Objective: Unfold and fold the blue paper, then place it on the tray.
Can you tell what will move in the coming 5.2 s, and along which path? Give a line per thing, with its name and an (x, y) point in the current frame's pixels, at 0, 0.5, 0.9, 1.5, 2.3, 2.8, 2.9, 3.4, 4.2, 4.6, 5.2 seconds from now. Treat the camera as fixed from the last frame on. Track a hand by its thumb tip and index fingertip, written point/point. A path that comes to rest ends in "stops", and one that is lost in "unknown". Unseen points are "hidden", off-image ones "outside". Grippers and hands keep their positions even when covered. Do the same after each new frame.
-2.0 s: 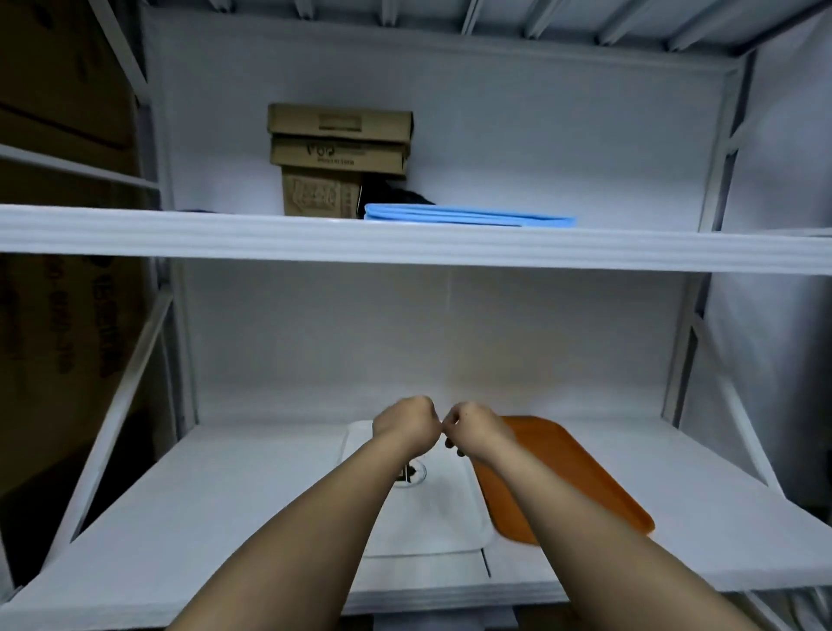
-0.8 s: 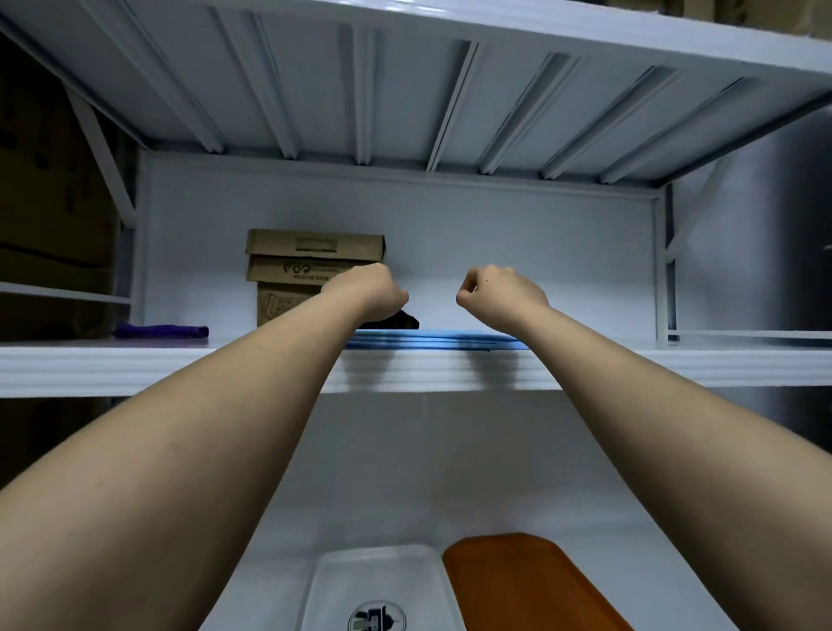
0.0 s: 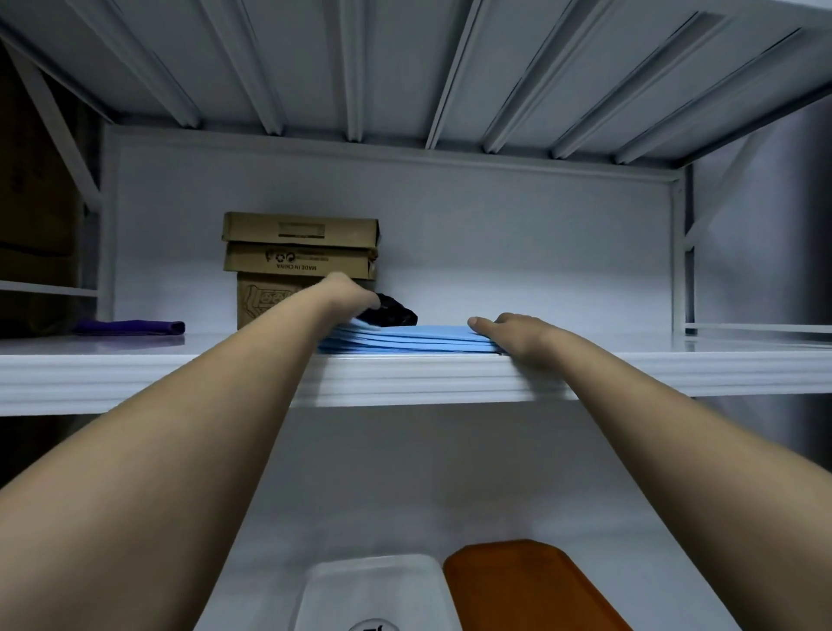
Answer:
blue and white paper pad: (416, 332) (423, 318) (449, 286) (412, 356) outside outside outside outside outside outside outside
left hand: (380, 300)/(359, 291) (371, 304)/(381, 315) (358, 243)/(383, 256) (396, 356)/(423, 363) outside outside outside outside outside outside outside
right hand: (469, 316)/(494, 342) (469, 288)/(470, 305) (513, 280)/(487, 260) (435, 462)/(416, 385) outside/(456, 625) outside outside outside outside outside outside

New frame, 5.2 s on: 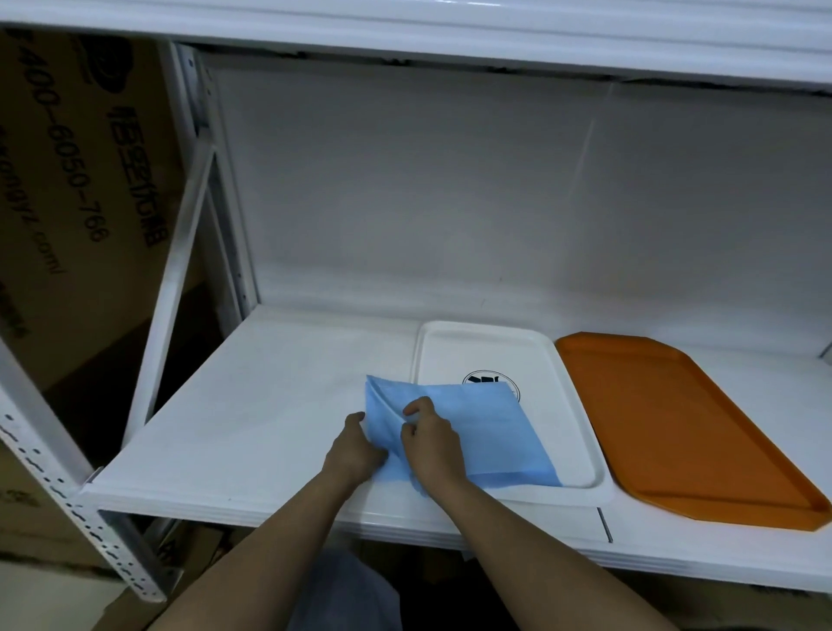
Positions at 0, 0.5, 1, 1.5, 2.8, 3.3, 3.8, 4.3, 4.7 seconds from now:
blue and white paper pad: (465, 432) (449, 424) (445, 419) (387, 393) (385, 413) (387, 416) (390, 416) (385, 404) (460, 405)
left hand: (388, 451)/(359, 417) (366, 411)/(374, 424) (365, 419)/(362, 427) (269, 404)/(276, 399) (394, 440)/(374, 416) (387, 430)/(367, 412) (379, 425)/(366, 427) (452, 351)/(459, 361) (445, 320)/(385, 300)
right hand: (412, 420)/(410, 409) (390, 419)/(396, 438) (396, 406)/(404, 409) (444, 331)/(450, 337) (541, 426)/(557, 401) (502, 444)/(509, 429) (477, 449)/(493, 436) (448, 398)/(475, 355) (567, 354)/(555, 352)

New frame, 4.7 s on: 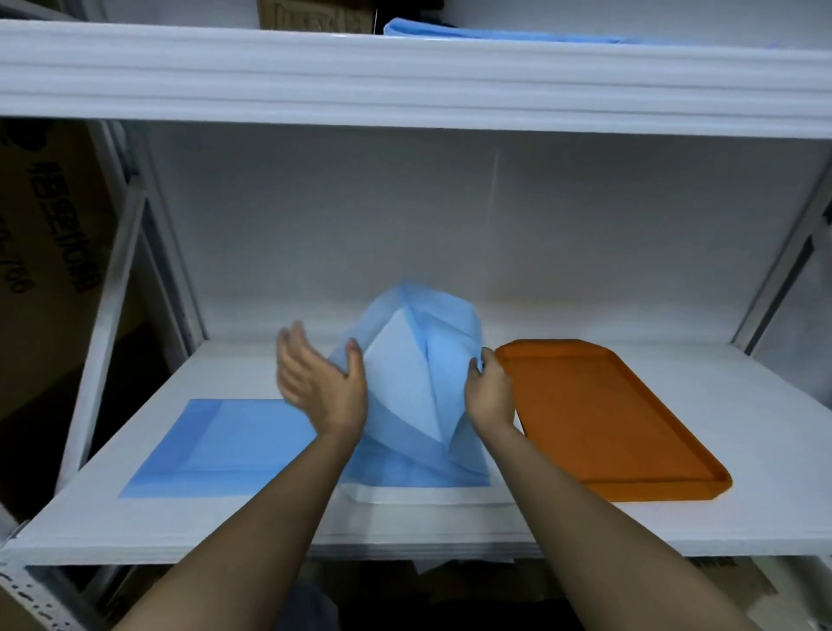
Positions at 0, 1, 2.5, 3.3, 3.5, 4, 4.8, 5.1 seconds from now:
blue and white paper pad: (377, 416) (384, 429) (457, 439) (463, 454) (457, 453) (450, 449) (452, 441) (452, 414)
left hand: (351, 338)/(299, 325) (541, 316)/(566, 333) (561, 471)/(563, 422) (580, 489)/(567, 448) (533, 486)/(521, 443) (404, 482)/(400, 463) (348, 384)/(355, 377) (350, 344)/(358, 343)
right hand: (476, 360)/(466, 359) (552, 353)/(554, 348) (726, 429)/(745, 422) (579, 453)/(580, 431) (540, 464)/(539, 438) (485, 493)/(494, 457) (555, 386)/(544, 389) (557, 339)/(545, 338)

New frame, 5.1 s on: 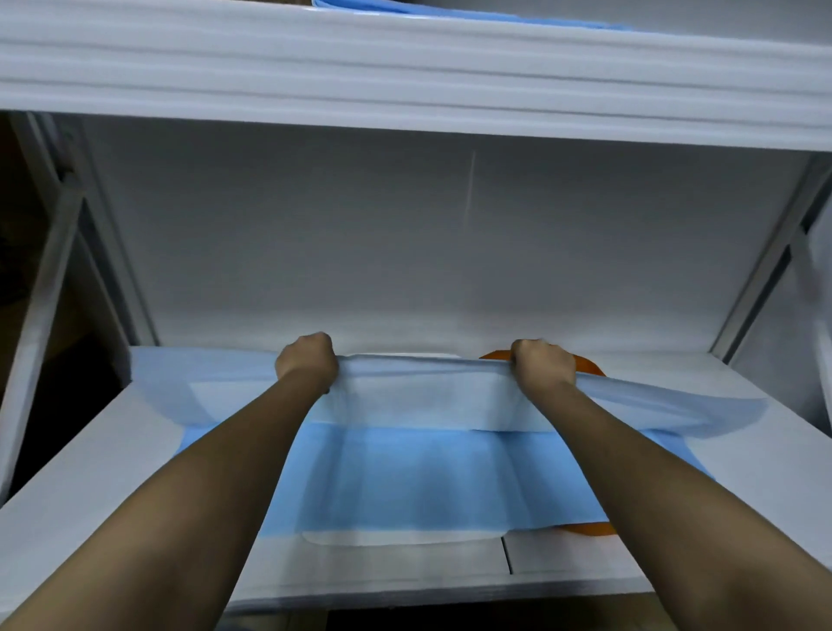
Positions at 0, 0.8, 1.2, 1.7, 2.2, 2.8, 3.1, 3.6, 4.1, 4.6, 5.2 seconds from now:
blue and white paper pad: (422, 442) (414, 423) (421, 428) (419, 433) (420, 419) (417, 422) (418, 419) (420, 421) (425, 436) (420, 483) (421, 524)
left hand: (310, 366)/(320, 364) (340, 350)/(335, 336) (375, 383)/(363, 339) (383, 422)/(368, 399) (386, 410)/(369, 388) (376, 428)/(365, 401) (379, 422)/(365, 399) (347, 396)/(347, 391) (305, 419)/(311, 404) (224, 546)/(255, 531) outside
right hand: (536, 359)/(523, 357) (487, 341)/(484, 332) (459, 387)/(471, 355) (451, 417)/(472, 393) (448, 398)/(471, 383) (455, 407)/(474, 389) (460, 416)/(467, 398) (480, 402)/(479, 389) (515, 402)/(511, 394) (568, 572)/(560, 546) outside

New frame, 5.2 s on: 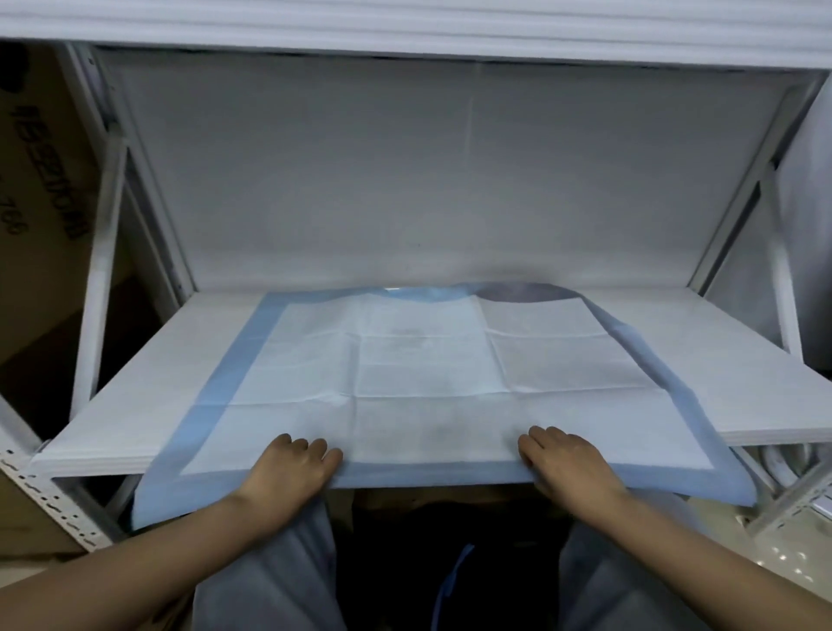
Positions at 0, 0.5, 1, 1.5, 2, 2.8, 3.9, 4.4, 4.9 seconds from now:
blue and white paper pad: (429, 380) (426, 383) (429, 380) (423, 368) (446, 368) (469, 389) (518, 351) (506, 312) (493, 320)
left hand: (282, 481)/(305, 475) (363, 487)/(341, 477) (433, 446)/(446, 406) (455, 405)/(453, 389) (493, 363)/(476, 360) (576, 355)/(606, 321) (504, 227)/(491, 237) (465, 142)/(438, 163) (387, 202)/(387, 207)
right hand: (558, 491)/(542, 468) (484, 474)/(492, 466) (465, 501)/(477, 524) (473, 417)/(470, 413) (547, 338)/(534, 330) (644, 340)/(630, 349) (703, 191)/(685, 201) (685, 104)/(670, 124) (666, 132)/(663, 150)

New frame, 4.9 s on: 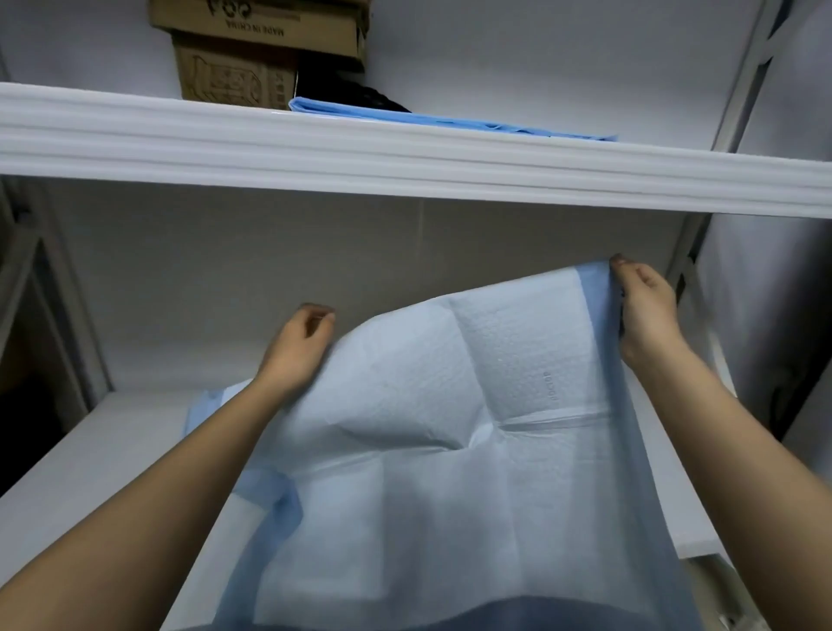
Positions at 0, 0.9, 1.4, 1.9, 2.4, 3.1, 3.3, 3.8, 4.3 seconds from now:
blue and white paper pad: (455, 449) (473, 459) (475, 473) (427, 427) (424, 446) (432, 442) (439, 448) (434, 459) (415, 436)
left hand: (335, 314)/(336, 317) (285, 411)/(283, 418) (271, 375)/(270, 373) (165, 259)/(161, 248) (201, 292)/(203, 287) (205, 301)/(209, 288) (201, 326)/(212, 311) (202, 305)/(210, 285) (166, 273)/(172, 253)
right hand: (611, 256)/(611, 274) (646, 282)/(638, 291) (662, 309)/(646, 311) (663, 266)/(653, 274) (662, 282)/(657, 291) (663, 279)/(657, 294) (670, 285)/(666, 301) (667, 289)/(667, 311) (662, 288)/(661, 309)

